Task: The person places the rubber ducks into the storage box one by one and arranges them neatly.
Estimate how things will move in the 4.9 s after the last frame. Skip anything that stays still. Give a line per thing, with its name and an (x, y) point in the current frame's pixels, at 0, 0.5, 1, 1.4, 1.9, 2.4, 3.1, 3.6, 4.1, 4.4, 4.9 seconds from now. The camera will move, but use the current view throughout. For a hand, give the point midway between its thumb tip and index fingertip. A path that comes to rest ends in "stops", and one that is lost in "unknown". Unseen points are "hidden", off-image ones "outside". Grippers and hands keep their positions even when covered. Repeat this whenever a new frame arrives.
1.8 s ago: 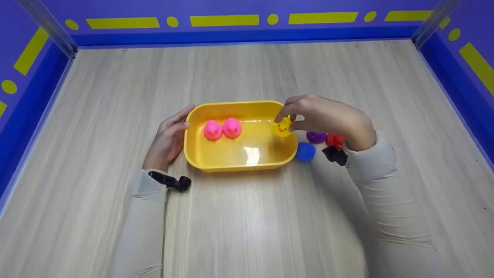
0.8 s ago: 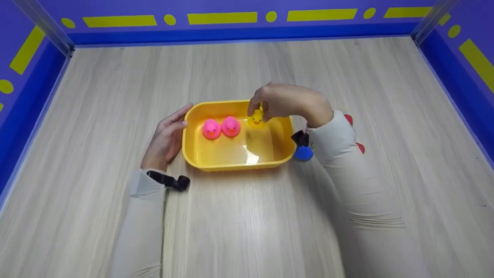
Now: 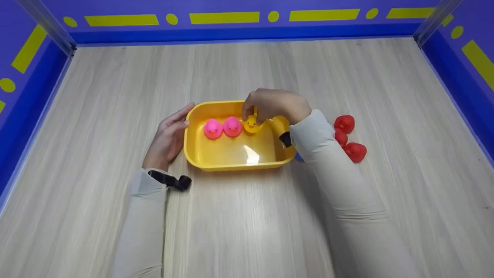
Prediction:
blue rubber duck: (299, 158) (299, 158) (299, 158) (299, 158) (299, 158) (299, 158) (299, 158) (299, 158) (299, 158) (309, 151) (309, 152)
right hand: (256, 127) (254, 129) (253, 128) (254, 125) (262, 126) (278, 127) (299, 132) (307, 143) (306, 153) (308, 155) (308, 157)

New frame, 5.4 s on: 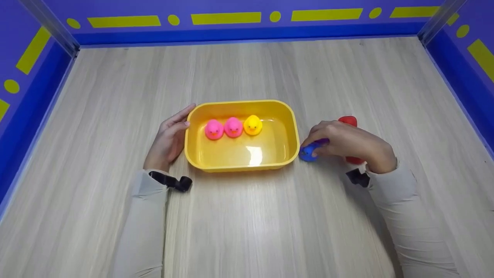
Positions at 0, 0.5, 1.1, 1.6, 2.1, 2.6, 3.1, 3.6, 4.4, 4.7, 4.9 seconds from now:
blue rubber duck: (308, 152) (309, 148) (309, 143) (311, 132) (303, 125) (291, 119) (281, 118) (275, 119) (271, 124) stops
right hand: (310, 157) (310, 152) (313, 147) (318, 139) (310, 132) (296, 128) (285, 125) (277, 125) stops

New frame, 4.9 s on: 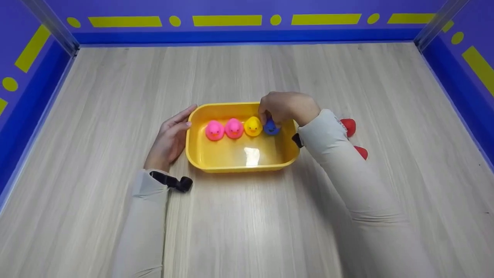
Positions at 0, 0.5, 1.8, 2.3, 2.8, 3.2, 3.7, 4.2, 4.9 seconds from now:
right hand: (277, 129) (277, 129) (270, 126) (275, 123) (285, 124) (295, 127) (308, 134) (319, 137) (322, 140)

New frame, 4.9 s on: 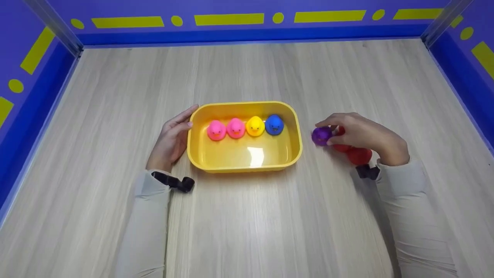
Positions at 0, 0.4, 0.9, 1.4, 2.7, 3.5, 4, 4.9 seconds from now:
purple rubber duck: (322, 137) (321, 137) (321, 137) (319, 137) (308, 119) (283, 119) (265, 123) (233, 136)
right hand: (325, 139) (326, 139) (325, 139) (325, 138) (312, 124) (288, 125) (269, 128) (237, 140)

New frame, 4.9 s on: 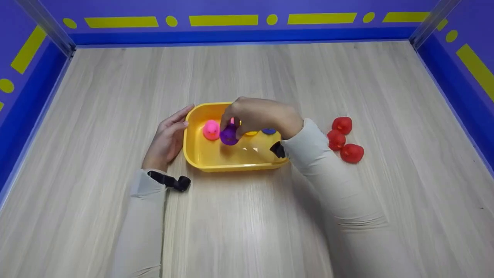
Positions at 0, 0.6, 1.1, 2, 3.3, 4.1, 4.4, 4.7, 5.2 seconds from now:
purple rubber duck: (229, 135) (216, 147) stops
right hand: (233, 139) (220, 151) (219, 150) (219, 151) (264, 128) (305, 123) (316, 122) (327, 121) (336, 122)

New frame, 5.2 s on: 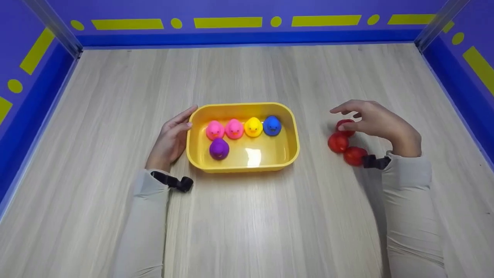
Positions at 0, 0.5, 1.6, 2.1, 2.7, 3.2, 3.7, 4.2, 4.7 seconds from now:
red rubber duck: (346, 127) (346, 127) (345, 127) (343, 126) (342, 125) (340, 124) (335, 122) (320, 123) (303, 121)
right hand: (339, 124) (346, 126) (349, 131) (347, 130) (347, 128) (347, 127) (339, 126) (324, 127) (306, 126)

